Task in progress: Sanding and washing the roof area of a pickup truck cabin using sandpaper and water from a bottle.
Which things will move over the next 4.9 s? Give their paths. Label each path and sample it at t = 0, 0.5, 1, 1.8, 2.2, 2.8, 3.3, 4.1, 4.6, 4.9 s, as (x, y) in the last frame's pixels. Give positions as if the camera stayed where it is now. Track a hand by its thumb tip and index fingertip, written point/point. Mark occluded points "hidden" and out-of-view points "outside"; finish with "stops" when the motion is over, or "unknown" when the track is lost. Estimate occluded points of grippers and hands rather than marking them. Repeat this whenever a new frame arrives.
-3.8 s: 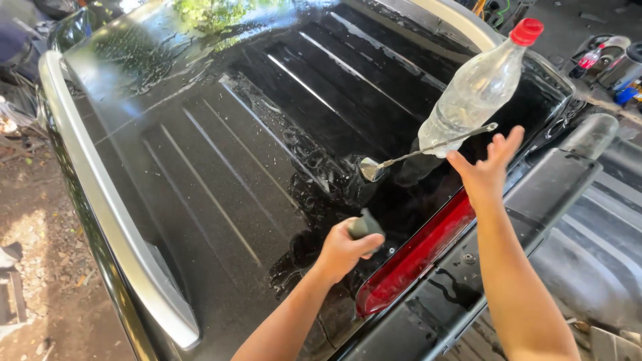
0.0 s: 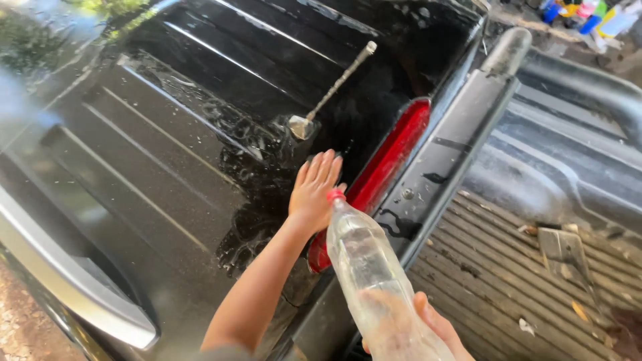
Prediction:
clear plastic bottle with red cap: hidden hidden (362, 303) (448, 88) (431, 105) (427, 73) (420, 49) (454, 62) (455, 40) (450, 57)
dark folded sandpaper: (325, 168) (319, 164) (324, 147) (325, 175) (323, 145) (325, 156) (313, 186) (329, 176) (332, 120) (339, 123)
left hand: (345, 186)/(336, 155) (338, 179)/(326, 150) (348, 165)/(337, 135) (339, 195)/(332, 165) (338, 165)/(331, 136) (348, 178)/(340, 148) (332, 206)/(325, 177) (346, 197)/(341, 163) (348, 139)/(341, 110) (353, 141)/(349, 111)

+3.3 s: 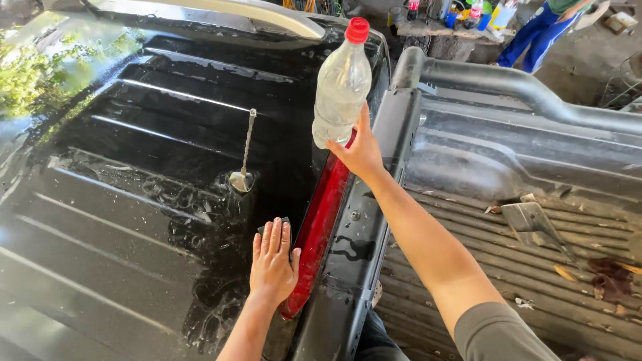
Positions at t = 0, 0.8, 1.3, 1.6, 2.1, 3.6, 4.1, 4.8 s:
clear plastic bottle with red cap: (342, 88) (374, 96) (371, 74) (371, 91) (362, 97) (362, 81) (358, 90) (369, 85)
dark folded sandpaper: (275, 234) (289, 220) (280, 164) (287, 165) (282, 193) (271, 201) (261, 243) (274, 215)
left hand: (298, 248)/(285, 222) (310, 236)/(297, 204) (299, 179)/(286, 153) (305, 179)/(294, 152) (300, 209)/(289, 181) (292, 218)/(279, 187) (284, 261)/(273, 227) (301, 229)/(282, 198)
right hand: (328, 143)/(366, 99) (343, 208)/(357, 168) (400, 67)/(406, 24) (358, 128)/(383, 75) (351, 144)/(391, 89) (354, 149)/(391, 112) (352, 152)/(387, 113) (357, 151)/(394, 112)

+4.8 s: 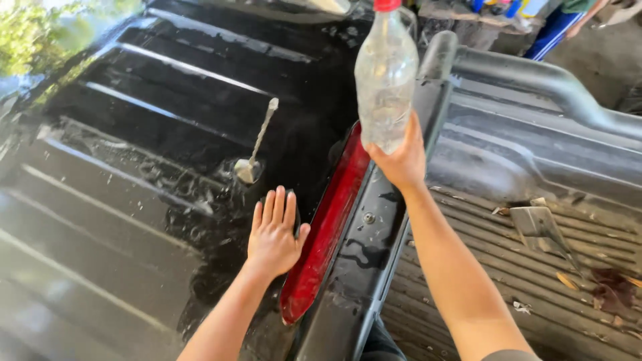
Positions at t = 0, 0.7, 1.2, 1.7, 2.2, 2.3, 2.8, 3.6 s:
clear plastic bottle with red cap: (386, 78) (371, 82) (363, 86) (370, 85) (365, 85) (363, 86) (359, 83) (368, 95)
dark folded sandpaper: (279, 207) (283, 205) (275, 237) (301, 157) (285, 203) (293, 170) (269, 252) (286, 229)
left hand: (305, 223)/(288, 190) (303, 225)/(294, 190) (297, 257)/(288, 222) (321, 176)/(309, 147) (304, 222)/(297, 190) (313, 188)/(304, 158) (286, 275)/(284, 241) (303, 251)/(298, 218)
right hand: (368, 147)/(409, 108) (364, 148)/(406, 111) (360, 153)/(399, 115) (362, 151)/(402, 115) (361, 150)/(401, 112) (360, 150)/(400, 111) (358, 148)/(396, 110) (355, 154)/(402, 114)

